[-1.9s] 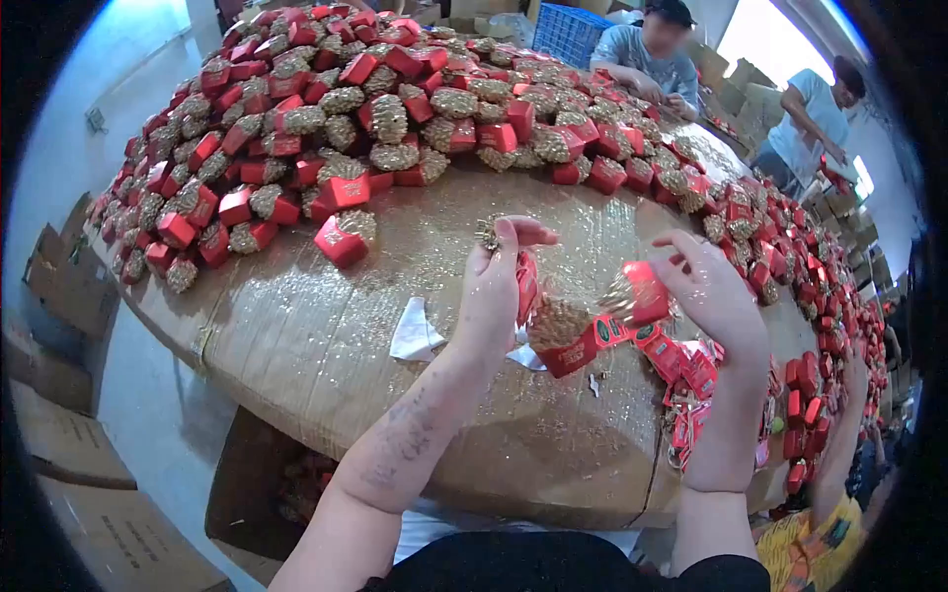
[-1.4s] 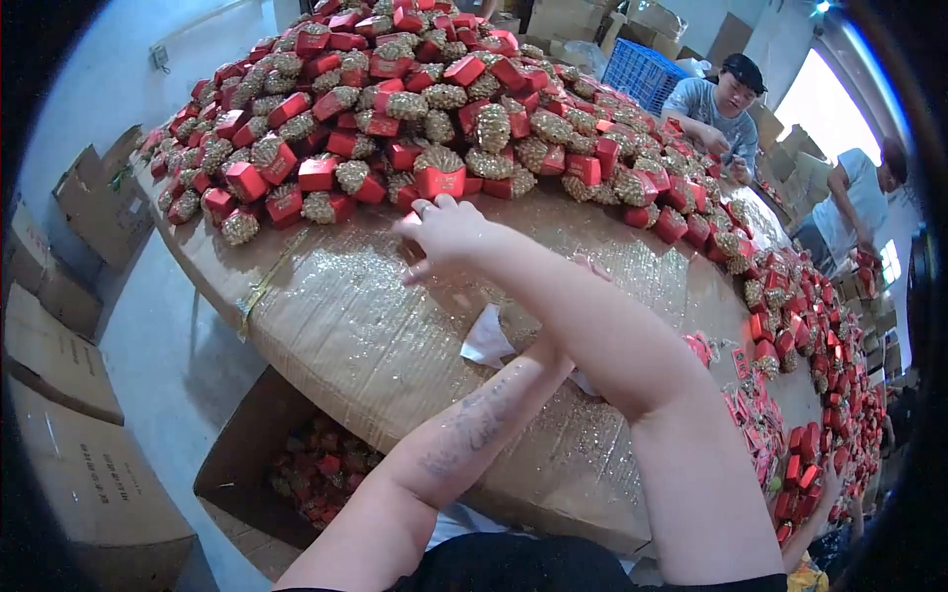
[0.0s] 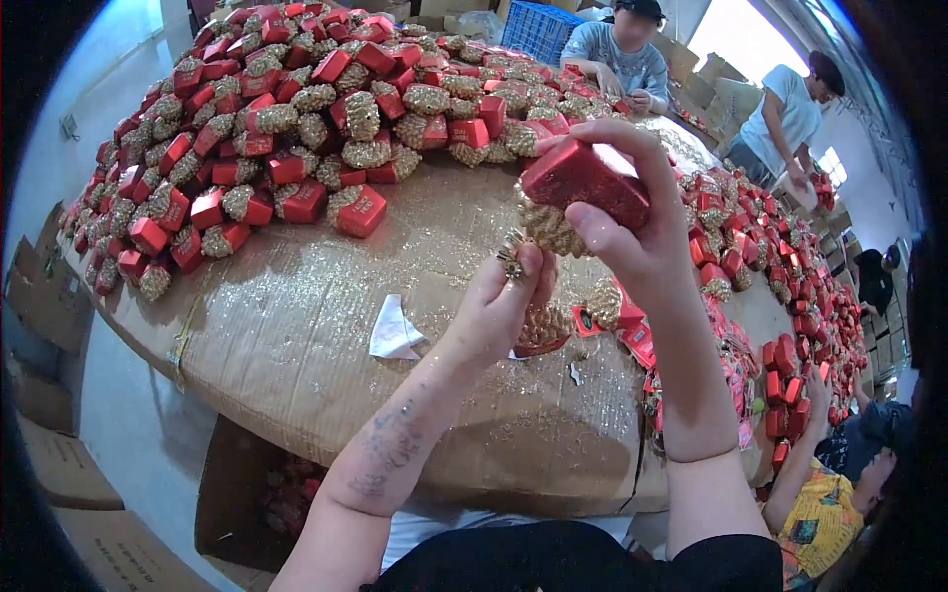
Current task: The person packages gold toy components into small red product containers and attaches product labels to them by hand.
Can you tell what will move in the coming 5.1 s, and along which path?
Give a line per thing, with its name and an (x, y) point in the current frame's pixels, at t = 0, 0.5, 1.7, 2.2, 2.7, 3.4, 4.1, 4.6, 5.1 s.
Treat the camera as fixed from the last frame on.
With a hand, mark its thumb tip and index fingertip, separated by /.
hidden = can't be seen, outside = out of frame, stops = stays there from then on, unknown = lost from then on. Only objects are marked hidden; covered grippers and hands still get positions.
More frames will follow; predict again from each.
red and gold fries ornament: (579, 195) (598, 203) hidden (500, 261) stops
red and gold fries ornament: (357, 210) (357, 210) (386, 215) (631, 240) (635, 293) (662, 328) (666, 330) (669, 344) (670, 337)
bunch of red tags with gold caps: (518, 263) (532, 277) (464, 235) (515, 273) (509, 297) (500, 290) (513, 295) (515, 294) (519, 300)
left hand: (531, 247)/(547, 284) (548, 249)/(553, 298) (455, 216)/(483, 230) (533, 251)/(537, 278) (585, 347)/(594, 329) (578, 360)/(586, 334) (588, 363)/(595, 337) (586, 367)/(592, 349) (573, 369)/(594, 347)
right hand: (576, 214)/(583, 132) (596, 227)/(600, 142) (390, 232)/(369, 209) (679, 228)/(636, 209) (623, 333)/(632, 261) (654, 346)/(668, 288) (661, 345)/(672, 295) (645, 374)/(678, 315) (648, 362)/(678, 307)

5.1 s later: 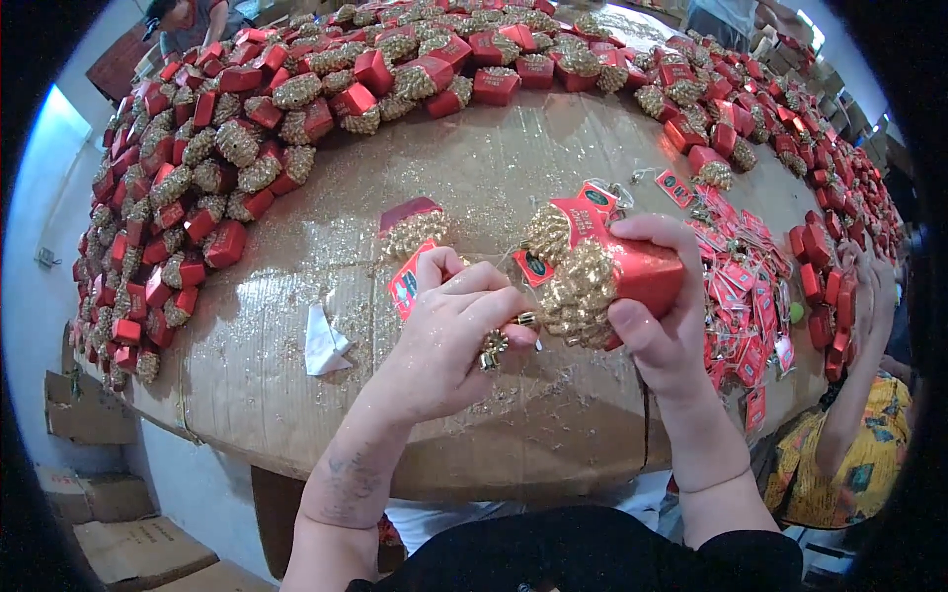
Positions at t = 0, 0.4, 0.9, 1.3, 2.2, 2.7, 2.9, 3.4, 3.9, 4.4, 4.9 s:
red and gold fries ornament: (609, 289) (610, 301) (596, 344) (606, 305) (598, 292) (599, 316) (592, 324) (580, 348) (569, 343) (534, 351) (534, 351)
red and gold fries ornament: (709, 167) (709, 167) (709, 167) (709, 167) (709, 167) (709, 167) (709, 167) (709, 167) (709, 167) (709, 167) (701, 131)
bunch of red tags with gold caps: (410, 281) (412, 283) (423, 283) (478, 340) (486, 353) (414, 281) (417, 281) (432, 280) (435, 280) (409, 283) (381, 302)
left hand: (511, 343)/(525, 311) (512, 339)/(523, 312) (532, 346)/(528, 324) (528, 334)/(524, 309) (524, 335)/(521, 310) (520, 325)/(520, 310) (517, 328)/(516, 310) (528, 337)/(517, 326) (525, 336)/(512, 328) (388, 242)/(444, 254) (481, 287)/(476, 285)
right hand: (594, 324)/(627, 229) (579, 355)/(637, 259) (582, 372)/(630, 331) (588, 374)/(642, 268) (607, 309)/(621, 231) (567, 355)/(635, 276) (557, 361)/(641, 294) (564, 402)/(634, 335) (565, 407)/(600, 332) (636, 174)/(650, 160) (685, 123)/(692, 108)

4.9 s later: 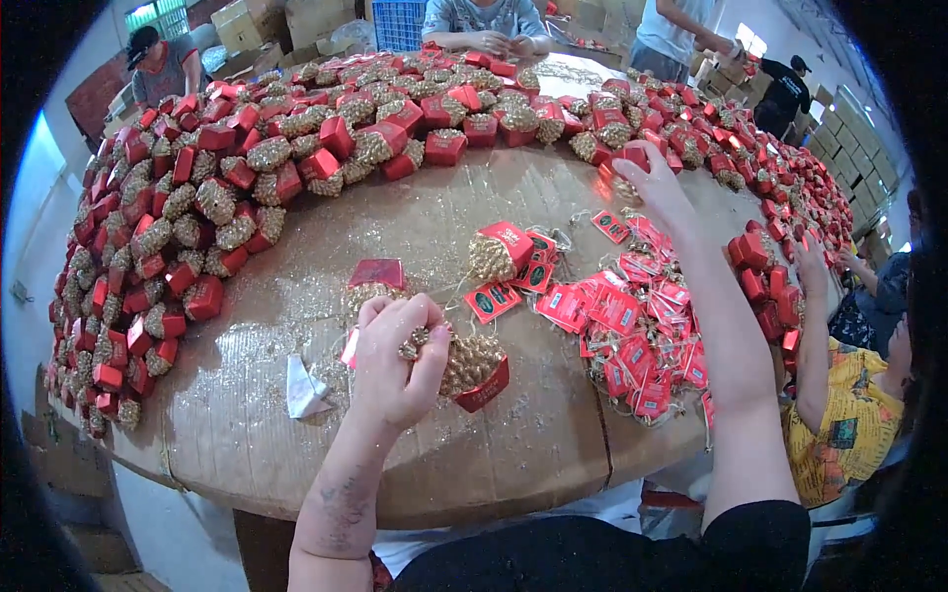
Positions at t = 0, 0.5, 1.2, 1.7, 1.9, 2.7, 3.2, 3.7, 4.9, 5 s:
red and gold fries ornament: (630, 169) (545, 311) (564, 315) (588, 303) (587, 290) (570, 311) (574, 308) (571, 321) (563, 358) (563, 359)
bunch of red tags with gold caps: (355, 346) (383, 364) (415, 325) (414, 320) (410, 334) (416, 353) (415, 355) (416, 354) (426, 328) (425, 328)
left hand: (439, 328)/(435, 327) (498, 342)/(481, 337) (517, 345)/(510, 327) (524, 321)/(515, 304) (513, 321)/(511, 304) (496, 323)/(488, 317) (505, 328)/(497, 311) (506, 329)/(496, 321) (504, 337)/(502, 344) (503, 338)/(502, 345)
right hand: (615, 164)/(623, 148) (519, 335)/(521, 305) (537, 322)/(542, 297) (563, 302)/(575, 273) (621, 255)/(589, 235) (570, 355)/(603, 261) (567, 339)/(598, 261) (559, 370)/(589, 290) (547, 392)/(582, 344) (547, 393)/(579, 347)

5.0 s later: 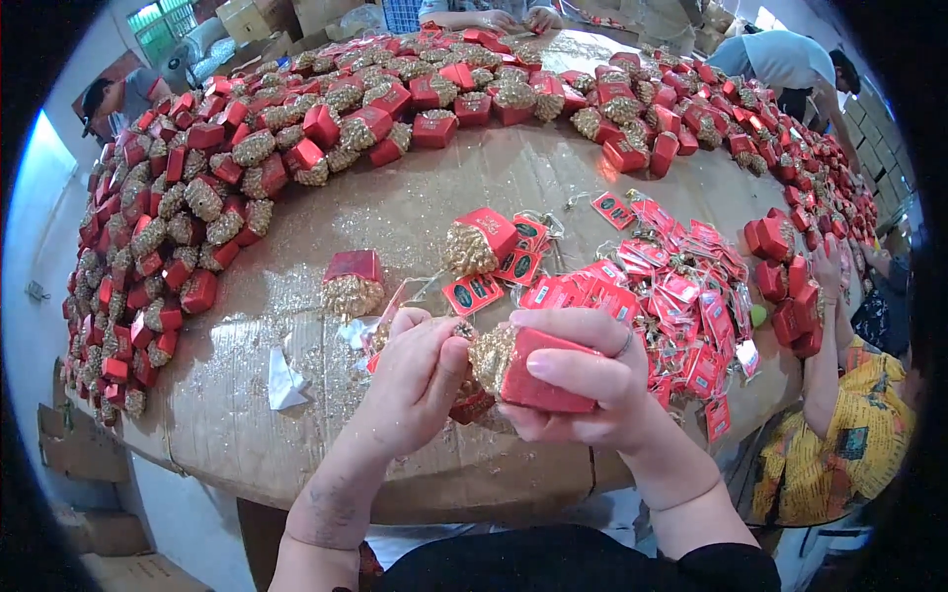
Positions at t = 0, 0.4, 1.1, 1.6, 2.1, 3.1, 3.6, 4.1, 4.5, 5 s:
red and gold fries ornament: (533, 367) (522, 376) (491, 293) stops
red and gold fries ornament: (662, 151) (662, 151) (662, 151) (652, 166) (503, 314) (554, 357) (557, 363) (559, 372) (552, 363) (565, 360)
bunch of red tags with gold caps: (382, 329) (397, 303) (368, 310) (362, 323) (368, 320) (388, 313) (396, 312) (403, 316) (392, 312) (392, 314)
left hand: (465, 341)/(469, 348) (456, 336)/(463, 331) (468, 336)/(464, 303) (490, 350)/(501, 310) (480, 341)/(468, 314) (499, 358)/(486, 341) (506, 362)/(489, 348) (508, 364)/(499, 361) (499, 360)/(478, 343) (493, 361)/(490, 339)
right hand: (505, 407)/(529, 365) (505, 422)/(517, 377) (637, 131)/(653, 121) (644, 153)/(653, 136) (591, 292)/(572, 220) (555, 368)/(538, 314) (543, 378)/(533, 333) (547, 388)/(534, 363) (542, 383)/(531, 343) (560, 368)/(552, 323)

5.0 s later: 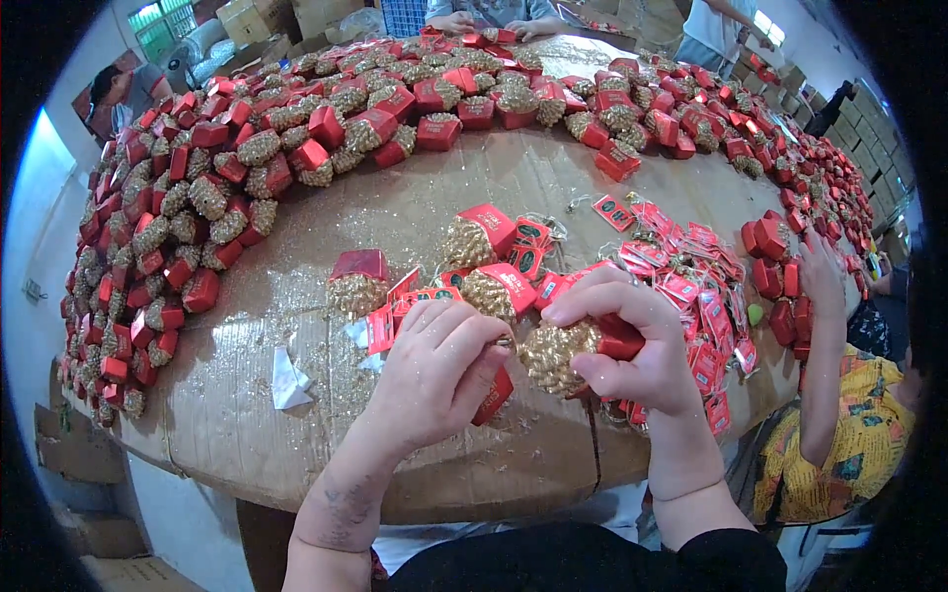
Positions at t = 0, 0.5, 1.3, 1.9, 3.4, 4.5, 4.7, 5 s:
red and gold fries ornament: (578, 351) (569, 355) (576, 375) (557, 384) hidden hidden hidden hidden
bunch of red tags with gold caps: (403, 311) (406, 311) (420, 311) (430, 306) hidden hidden hidden hidden
bunch of red tags with strings: (527, 246) (527, 246) (527, 246) (527, 246) (503, 264) (521, 234) (545, 221) (531, 248)
left hand: (502, 357)/(499, 335) (507, 364)/(505, 345) (513, 375)/(513, 361) (504, 380)/(501, 372) (234, 526)/(242, 538) (442, 318)/(453, 312) (455, 331)/(470, 322) (459, 333)/(478, 323)
right hand: (569, 362)/(561, 318) (561, 370)/(551, 335) (562, 383)/(550, 366) (550, 392)/(538, 377) (517, 300)/(515, 263) (544, 283)/(529, 250) (568, 269)/(554, 235) (557, 295)/(540, 259)

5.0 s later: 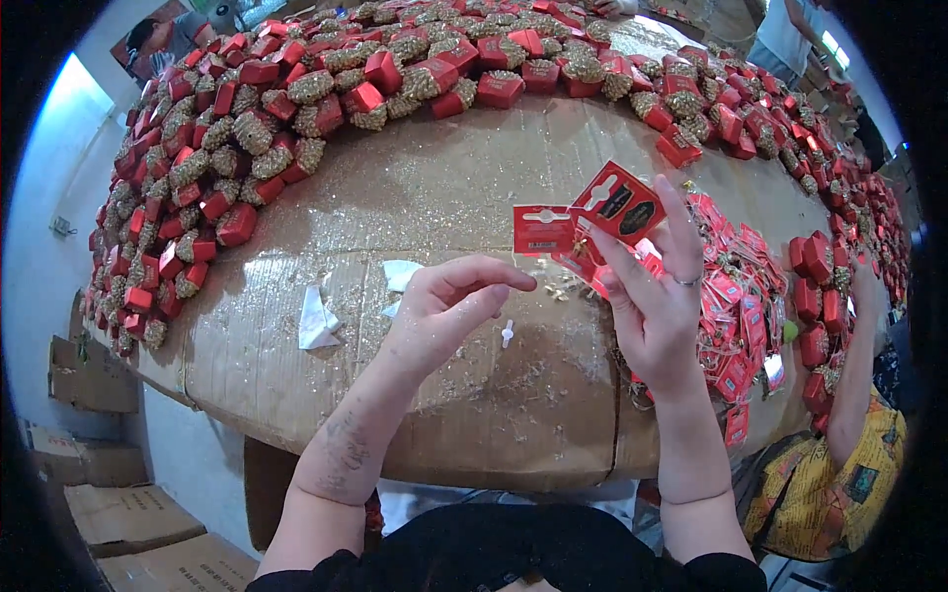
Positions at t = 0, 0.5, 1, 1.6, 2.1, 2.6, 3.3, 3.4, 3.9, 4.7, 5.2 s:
bunch of red tags with strings: (590, 216) (581, 224) (580, 221) (531, 282) (538, 289) (563, 274) (562, 281) (561, 283) (559, 295) (538, 297) (531, 295)
left hand: (502, 292)/(523, 285) (508, 302)/(527, 296) (502, 290)/(492, 270) (497, 270)/(499, 260) (497, 272)/(533, 255) (508, 279)/(500, 265) (511, 310)/(500, 298) (513, 309)/(501, 298) (503, 293)/(535, 268) (561, 361)/(537, 260) (537, 334)/(529, 280)
right hand: (608, 269)/(598, 228) (595, 278)/(588, 235) (609, 270)/(592, 235) (577, 298)/(565, 272) (557, 328)/(548, 267) (587, 305)/(579, 271) (586, 308)/(576, 269) (589, 308)/(579, 268) (581, 318)/(574, 277) (562, 336)/(544, 265) (572, 323)/(563, 270)

